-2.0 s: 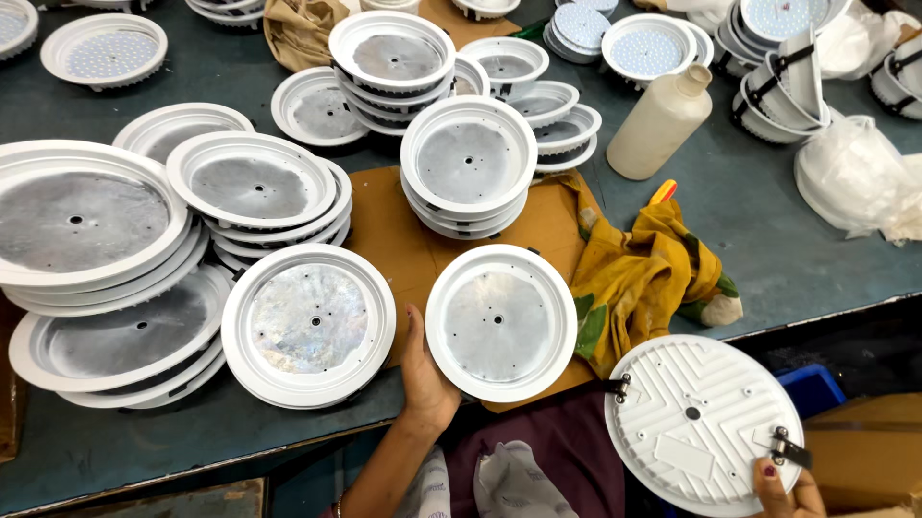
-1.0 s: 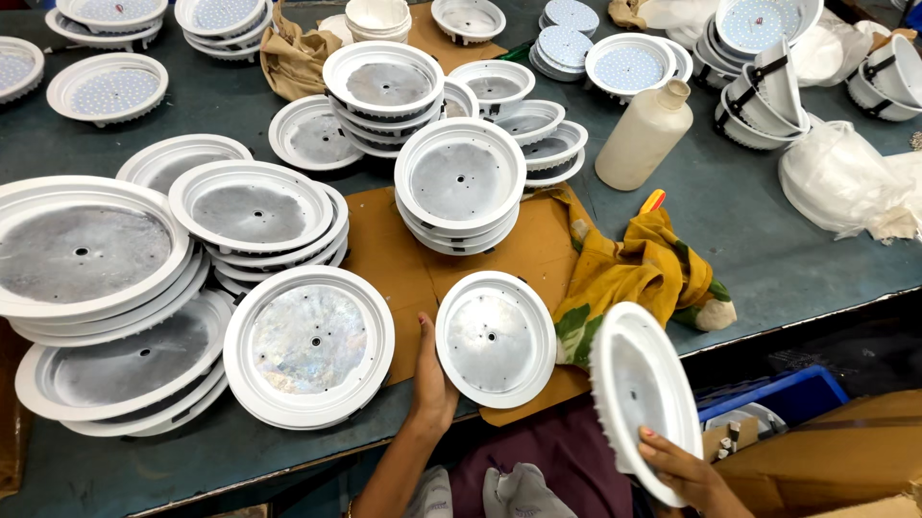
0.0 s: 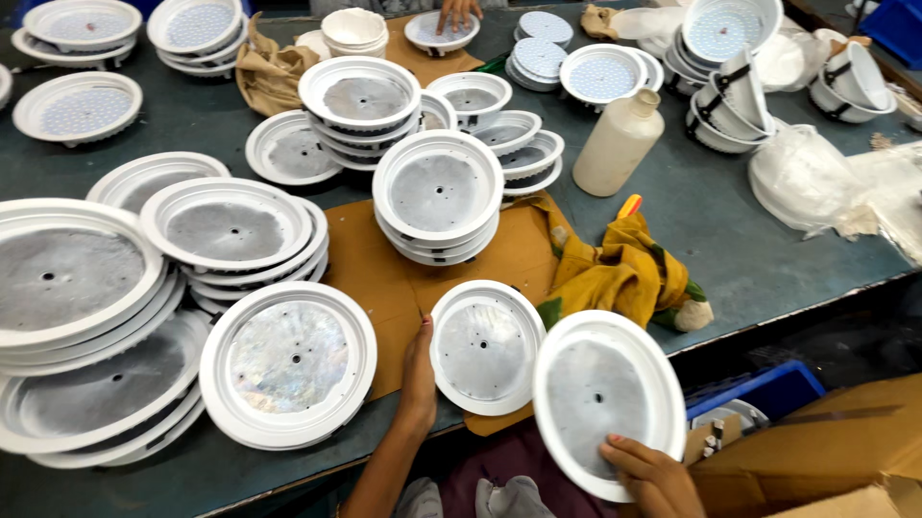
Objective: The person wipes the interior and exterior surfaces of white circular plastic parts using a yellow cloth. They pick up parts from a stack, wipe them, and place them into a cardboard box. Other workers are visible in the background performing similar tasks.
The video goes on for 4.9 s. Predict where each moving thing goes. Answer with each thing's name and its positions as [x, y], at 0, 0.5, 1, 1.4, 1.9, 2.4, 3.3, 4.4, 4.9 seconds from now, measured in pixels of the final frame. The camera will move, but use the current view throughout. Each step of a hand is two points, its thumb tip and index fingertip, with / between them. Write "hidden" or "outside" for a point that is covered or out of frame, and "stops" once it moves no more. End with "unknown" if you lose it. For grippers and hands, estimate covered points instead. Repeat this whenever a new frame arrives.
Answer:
white round light housing with black clips: [608, 404] [562, 394] [552, 387] [551, 384] [548, 382] [541, 375] [538, 363] [510, 372] [434, 363]
white round light housing with black clips: [487, 347] [496, 316] [496, 316] [496, 316] [496, 316] [496, 316] [496, 316] [496, 316] [535, 328]
left hand: [425, 318]/[450, 317] [471, 341]/[519, 324] [462, 334]/[514, 327] [464, 333]/[514, 326] [466, 331]/[509, 326] [460, 330]/[505, 323] [456, 339]/[492, 319] [436, 360]/[464, 341] [354, 364]/[376, 332]
right hand: [614, 471]/[628, 479] [588, 457]/[588, 466] [568, 450]/[638, 382] [571, 452]/[628, 381] [575, 453]/[626, 380] [591, 467]/[610, 392] [576, 455]/[592, 393] [603, 420]/[579, 383] [512, 395]/[526, 369]

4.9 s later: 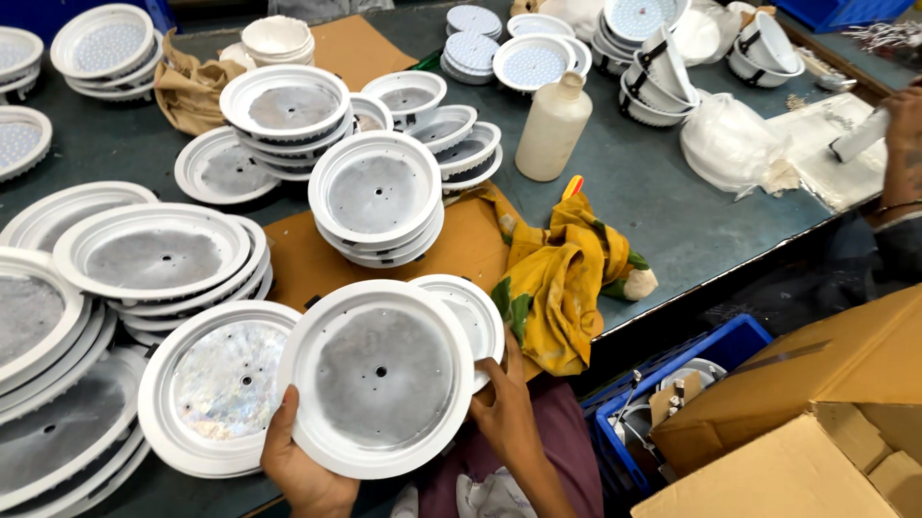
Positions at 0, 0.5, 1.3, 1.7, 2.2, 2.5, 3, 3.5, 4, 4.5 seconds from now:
white round light housing with black clips: [376, 378] [396, 371] [422, 335] [430, 335] [418, 343] [418, 343] [418, 343] [418, 343] [418, 343] [426, 339]
white round light housing with black clips: [460, 329] [617, 239] [663, 208] [658, 201] stops
yellow cloth with green print: [562, 281] [562, 281] [562, 281] [562, 281] [557, 283] [561, 293] [585, 307] [584, 333] [604, 320] [655, 232]
left hand: [287, 395]/[311, 356] [320, 369]/[349, 345] [374, 348]/[368, 322] [387, 346]/[377, 328] [481, 343]/[446, 285] [507, 323]/[512, 295] [471, 265]/[490, 243] [595, 323]/[568, 308] [590, 274]/[575, 255] [400, 332]/[379, 310]
right hand: [464, 396]/[475, 368] [619, 314]/[632, 305] [632, 219]/[663, 219] [600, 269]/[593, 261] [557, 327]/[573, 305] [600, 317]/[597, 305] [681, 330]/[676, 301] [632, 348]/[614, 326] [653, 300]/[622, 267] [747, 155]/[787, 139]

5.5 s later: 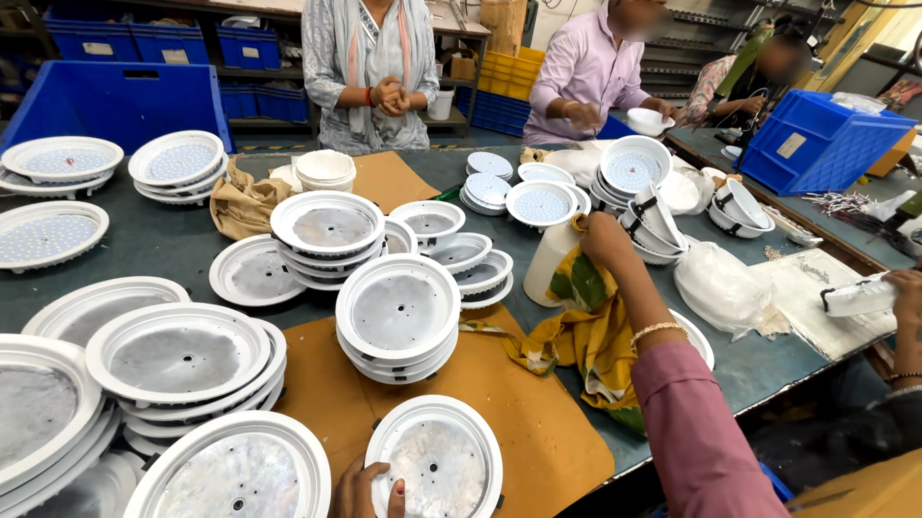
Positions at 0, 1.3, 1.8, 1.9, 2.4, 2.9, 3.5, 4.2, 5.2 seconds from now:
white round light housing with black clips: [434, 463] [415, 478] [416, 481] [417, 481] [414, 479] [419, 484] stops
yellow cloth with green print: [588, 331] [602, 346] [598, 336] [596, 334] [589, 328] [562, 417] [561, 432] [557, 430] [544, 436]
translucent plastic bottle: [553, 263] [599, 244] [585, 253] [575, 264] stops
left hand: [398, 481]/[383, 466] [384, 491]/[375, 481] [381, 502]/[371, 481] [379, 504]/[371, 482] [370, 509]/[372, 482] outside/[377, 475] [431, 480]/[428, 438] [470, 470]/[464, 427] [465, 467]/[465, 430]
right hand: [589, 238]/[581, 226] [649, 269]/[638, 266] [622, 230]/[636, 238] [597, 236]/[610, 237] [637, 276]/[626, 248] [599, 477]/[586, 449] outside outside outside

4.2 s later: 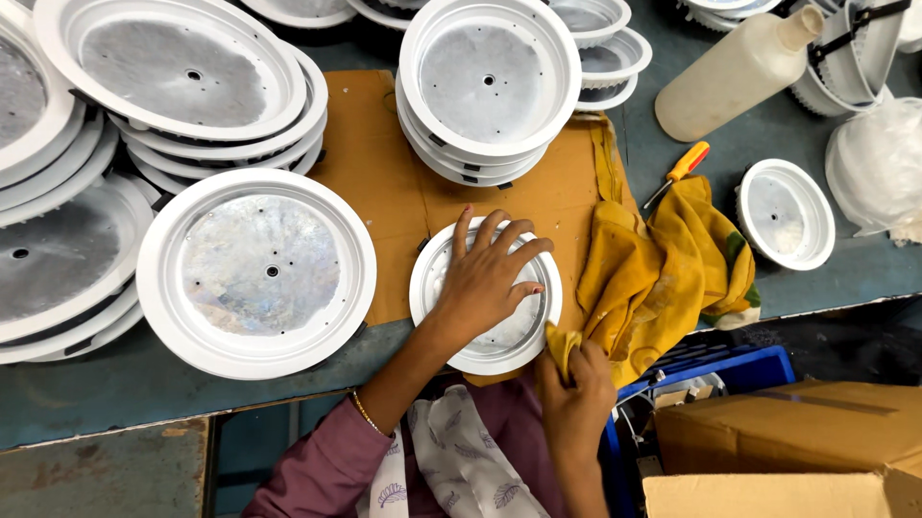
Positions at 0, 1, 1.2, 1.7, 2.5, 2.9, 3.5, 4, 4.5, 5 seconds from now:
yellow cloth with green print: [660, 281] [648, 285] [651, 286] [646, 289] [631, 291] [626, 294] stops
left hand: [539, 290]/[548, 244] [535, 285]/[548, 248] [536, 283]/[548, 249] [535, 285]/[547, 249] [529, 281]/[543, 250] [527, 280]/[541, 249] [523, 281]/[538, 252] [500, 250]/[491, 219] [487, 243]/[487, 219] [485, 246]/[486, 218]
right hand: [546, 357]/[559, 351] [526, 380]/[538, 369] [546, 359]/[556, 360] [524, 385]/[536, 370] [537, 359]/[544, 346] [540, 368]/[545, 350] [522, 379]/[529, 360] [518, 380]/[526, 370] [534, 357]/[542, 336] [512, 269]/[517, 258]

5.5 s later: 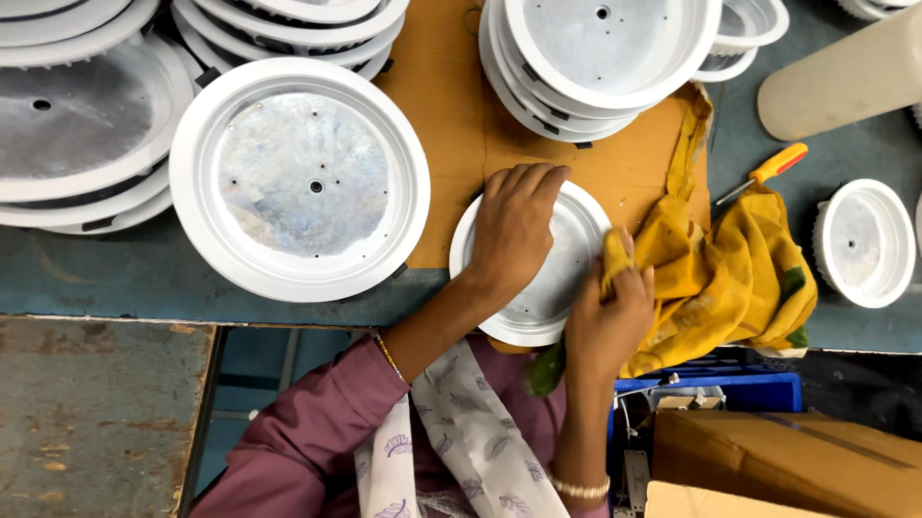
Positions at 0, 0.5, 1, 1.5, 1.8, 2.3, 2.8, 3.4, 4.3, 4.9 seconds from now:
white round light housing with black clips: [532, 262] [532, 261] [532, 261] [533, 259] [533, 260] [535, 261] [543, 307] [545, 284] stops
yellow cloth with green print: [709, 281] [695, 284] [702, 282] [694, 284] [695, 287] [694, 306] [726, 316] [718, 311] [708, 323] [719, 323]
left hand: [539, 207]/[561, 166] [537, 206]/[559, 168] [535, 204]/[560, 168] [535, 205]/[557, 166] [536, 206]/[561, 167] [531, 207]/[558, 165] [547, 242]/[536, 224] [534, 217]/[530, 201] [533, 215]/[534, 202] [538, 215]/[537, 206]
right hand: [599, 259]/[610, 234] [534, 359]/[547, 319] [563, 343]/[576, 307] [482, 361]/[500, 326] [547, 352]/[562, 315] [591, 316]/[593, 305] [628, 239]/[621, 221] [596, 366]/[615, 337] [524, 383]/[536, 351] [527, 380]/[534, 347]

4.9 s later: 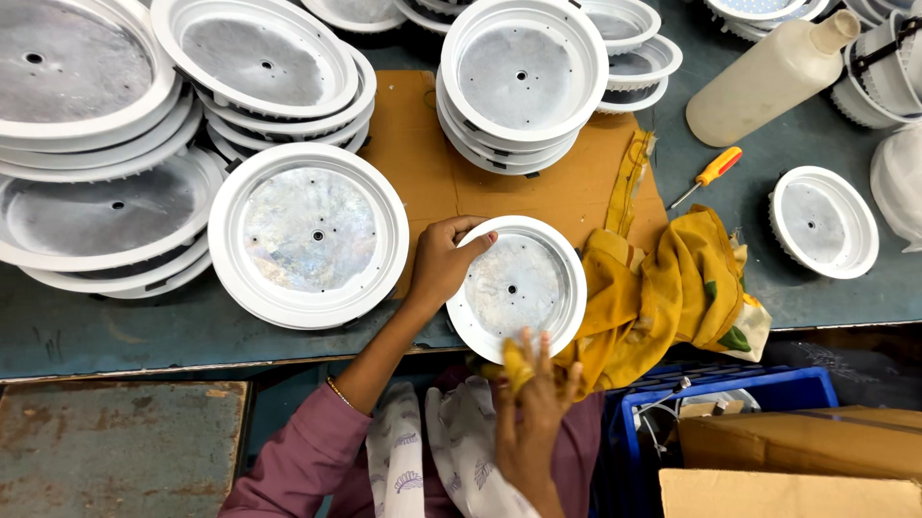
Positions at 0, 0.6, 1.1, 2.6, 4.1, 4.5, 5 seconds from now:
white round light housing with black clips: [514, 289] [519, 283] [532, 279] [603, 226] [632, 7] stops
yellow cloth with green print: [651, 298] [672, 307] [663, 327] [689, 243] [691, 223] stops
left hand: [493, 237]/[494, 230] [486, 214]/[489, 238] [480, 222]/[493, 238] [541, 240]/[551, 227] [635, 14]/[571, 24] [684, 52]/[626, 50] [634, 94]/[610, 98]
right hand: [503, 373]/[506, 346] [468, 361]/[488, 370] [474, 305]/[490, 323] [678, 222]/[682, 233] [693, 194]/[687, 212] stops

